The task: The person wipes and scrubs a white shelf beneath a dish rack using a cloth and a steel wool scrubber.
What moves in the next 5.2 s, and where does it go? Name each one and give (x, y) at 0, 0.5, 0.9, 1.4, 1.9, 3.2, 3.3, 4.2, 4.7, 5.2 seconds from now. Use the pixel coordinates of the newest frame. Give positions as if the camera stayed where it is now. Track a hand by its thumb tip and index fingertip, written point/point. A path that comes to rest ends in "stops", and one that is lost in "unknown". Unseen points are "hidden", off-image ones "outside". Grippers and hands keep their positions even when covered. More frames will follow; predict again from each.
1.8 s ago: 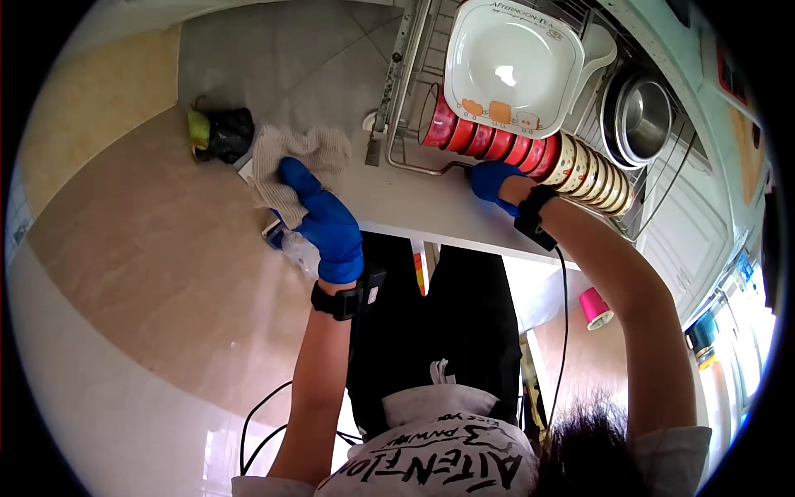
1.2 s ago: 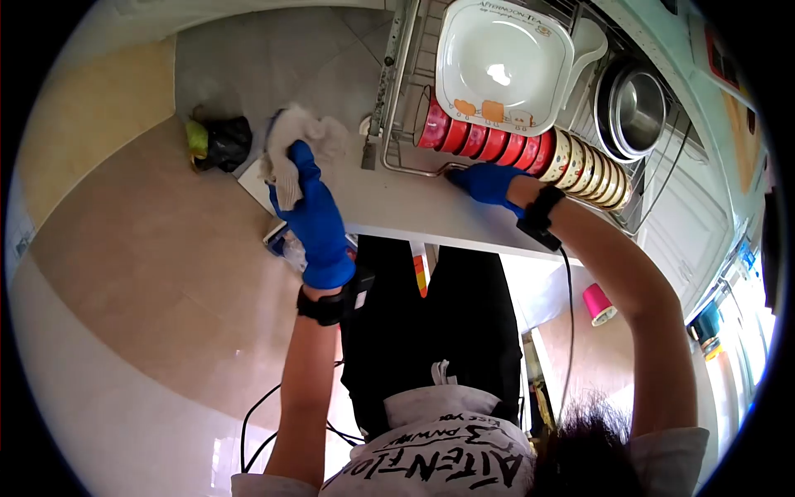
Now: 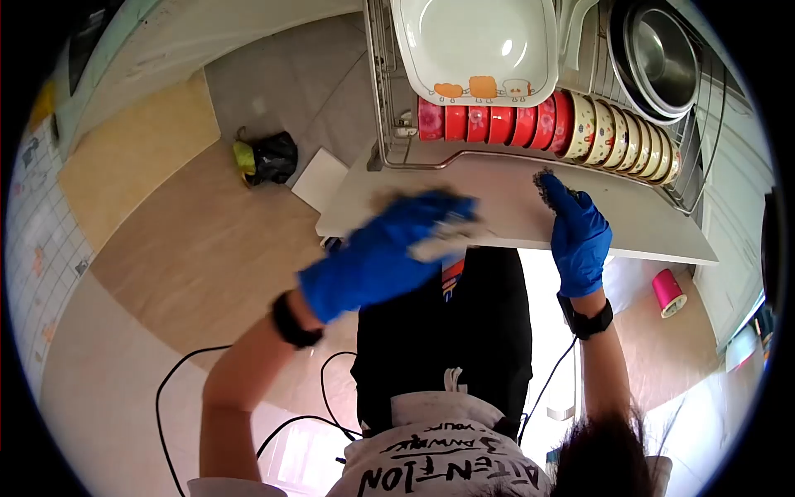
beige cloth: (441, 232) (442, 200) (352, 204) (316, 218) (289, 203) (366, 199) (353, 204) (357, 180) (408, 185) (397, 195)
steel wool scrubber: (544, 184) (538, 183) (535, 187) (371, 191) (381, 173) (402, 174) (403, 174) (507, 172) (453, 168) (451, 161)
left hand: (446, 248)/(478, 226) (451, 219)/(474, 199) (373, 222)/(387, 195) (297, 227)/(316, 213) (263, 212)/(278, 193) (374, 209)/(393, 199) (360, 216)/(377, 202) (370, 183)/(382, 170) (415, 205)/(423, 186) (404, 194)/(402, 180)
right hand: (564, 211)/(550, 176) (558, 214)/(544, 176) (557, 209)/(542, 175) (401, 199)/(378, 187) (384, 184)/(385, 177) (415, 186)/(415, 182) (416, 182)/(416, 177) (501, 169)/(506, 167) (464, 167)/(457, 162) (474, 169)/(456, 164)

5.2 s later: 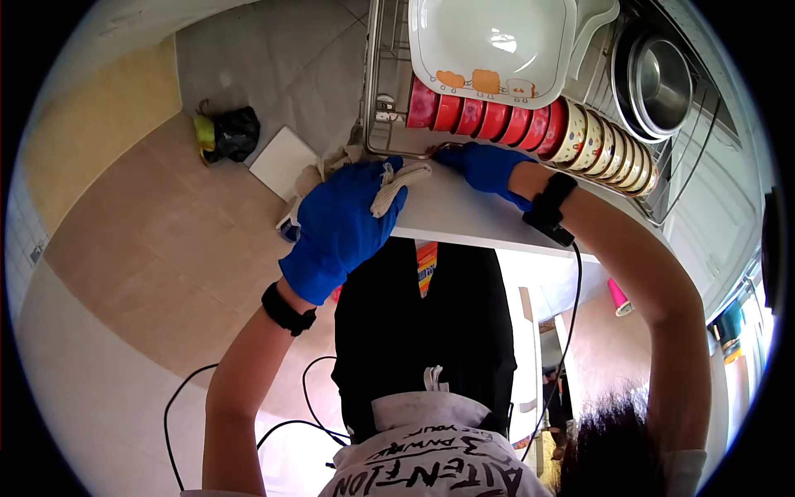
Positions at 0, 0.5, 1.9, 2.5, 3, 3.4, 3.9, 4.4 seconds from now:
beige cloth: (389, 186) (391, 186) (391, 186) (352, 176) (498, 189) (489, 160) (453, 208) (446, 199)
steel wool scrubber: (437, 153) (457, 151) (466, 154) (581, 204) (620, 202) (621, 204) (585, 216) (494, 220)
left hand: (398, 187)/(395, 171) (401, 187)/(399, 171) (401, 189)/(399, 169) (358, 183)/(360, 161) (509, 203)/(511, 187) (503, 174)/(474, 166) (466, 232)/(476, 204) (461, 204)/(457, 181)
right hand: (462, 164)/(442, 156) (472, 156)/(462, 150) (470, 158)/(472, 156) (594, 223)/(580, 200) (623, 226)/(626, 201) (620, 228)/(626, 204) (581, 229)/(576, 216) (510, 240)/(512, 234)

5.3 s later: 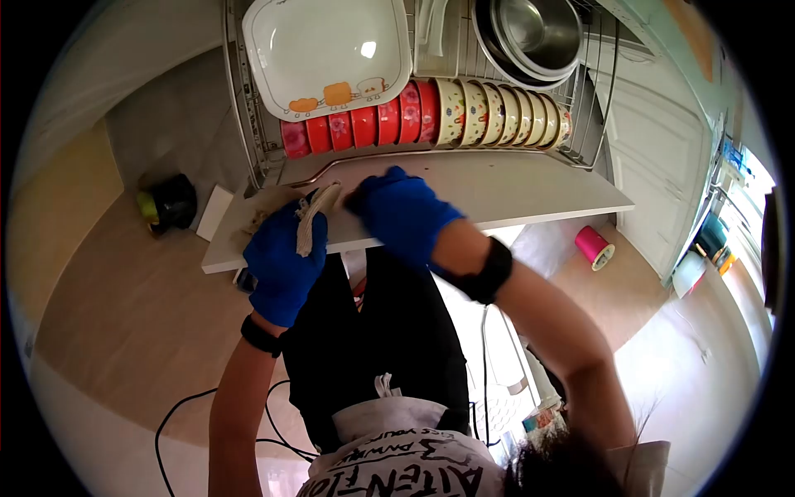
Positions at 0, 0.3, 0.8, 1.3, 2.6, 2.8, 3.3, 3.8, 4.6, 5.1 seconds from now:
beige cloth: (308, 211) (308, 208) (305, 209) (300, 208) (300, 210) (301, 207) (397, 209) (392, 171) (491, 215) (530, 210)
steel wool scrubber: (354, 201) (509, 175) (524, 180) (448, 184) (457, 164) (354, 185) (523, 175) (536, 170) (609, 178) (559, 204)
left hand: (318, 212)/(306, 200) (315, 211)/(301, 198) (314, 211)/(305, 193) (312, 205)/(298, 194) (312, 206)/(301, 200) (312, 207)/(299, 199) (404, 232)/(417, 198) (406, 187)/(411, 165) (497, 234)/(503, 207) (531, 229)/(541, 195)
right hand: (390, 206)/(378, 195) (511, 179)/(504, 175) (505, 176)/(514, 173) (458, 177)/(478, 171) (436, 162)/(440, 161) (361, 189)/(355, 183) (537, 185)/(526, 170) (542, 192)/(541, 167) (615, 188)/(614, 175) (569, 216)/(568, 205)

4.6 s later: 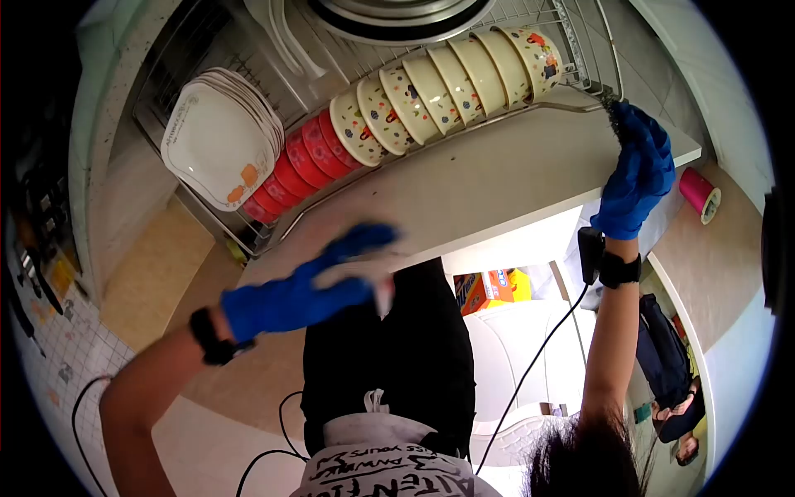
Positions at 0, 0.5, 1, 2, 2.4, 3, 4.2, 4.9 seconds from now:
beige cloth: (358, 267) (437, 237) (435, 240) (438, 237) (435, 238) (429, 236) (447, 172) (450, 224)
steel wool scrubber: (617, 117) (514, 202) (563, 178) (561, 177) (483, 205) (516, 155) (655, 78) (653, 77)
left hand: (372, 287)/(392, 244) (446, 262)/(459, 204) (433, 250)/(447, 202) (431, 252)/(438, 201) (429, 249)/(436, 201) (420, 250)/(422, 200) (465, 193)/(461, 166) (460, 244)/(475, 197)
right hand: (634, 133)/(626, 109) (542, 216)/(530, 200) (550, 188)/(558, 178) (549, 184)/(558, 185) (508, 192)/(512, 188) (529, 164)/(518, 154) (663, 115)/(658, 75) (662, 112)/(660, 77)

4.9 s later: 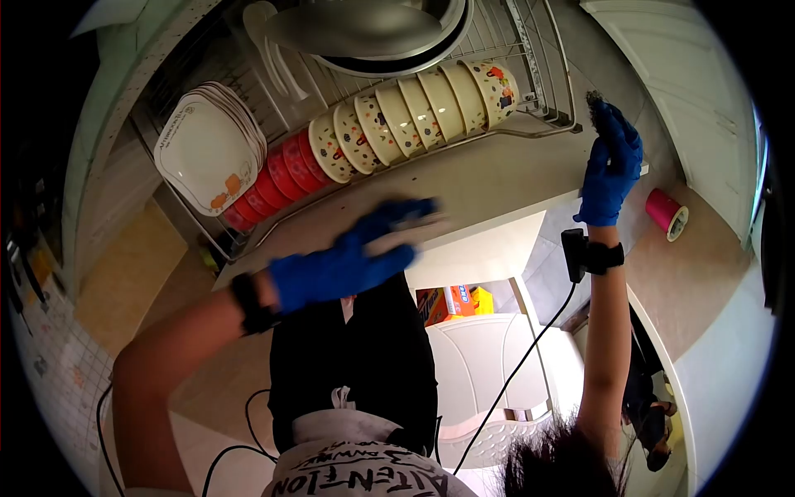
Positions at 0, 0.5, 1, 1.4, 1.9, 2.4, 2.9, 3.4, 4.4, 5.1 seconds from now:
beige cloth: (404, 232) (339, 270) (381, 252) (381, 253) (383, 251) (384, 252) (380, 247) (368, 255) (522, 200) (571, 143)
steel wool scrubber: (595, 104) (569, 150) (564, 172) (491, 189) (551, 157) (589, 158) (522, 179) hidden outside outside
left hand: (411, 248)/(426, 210) (345, 286)/(352, 236) (377, 261)/(381, 216) (374, 261)/(380, 217) (374, 263)/(379, 216) (373, 263)/(379, 218) (372, 259)/(380, 218) (368, 269)/(372, 234) (229, 253)/(234, 230) (249, 250)/(240, 228)
right hand: (603, 135)/(601, 105) (581, 142)/(571, 132) (570, 163)/(576, 168) (509, 178)/(508, 179) (543, 163)/(539, 160) (575, 159)/(571, 162) (537, 178)/(528, 177) unknown

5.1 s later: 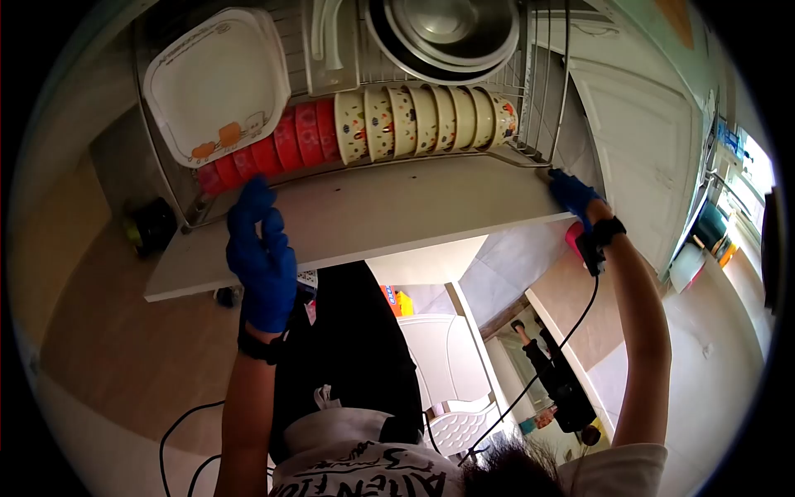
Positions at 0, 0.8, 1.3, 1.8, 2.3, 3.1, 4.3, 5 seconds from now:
beige cloth: (547, 176) (509, 193) (277, 216) (328, 214) (157, 268) (177, 270) (480, 245) (449, 243)
left hand: (271, 214)/(266, 185) (134, 271)/(145, 239) (109, 287)/(114, 254) (98, 322)/(96, 288) (89, 349)/(88, 320) (90, 327)/(98, 294) (206, 268)/(225, 220) (226, 254)/(236, 203)
right hand: (551, 181)/(549, 172) (518, 193)/(517, 197) (226, 251)/(249, 221) (308, 238)/(313, 206) (148, 315)/(152, 299) (157, 299)/(148, 287) (468, 238)/(459, 218) (447, 238)/(438, 225)

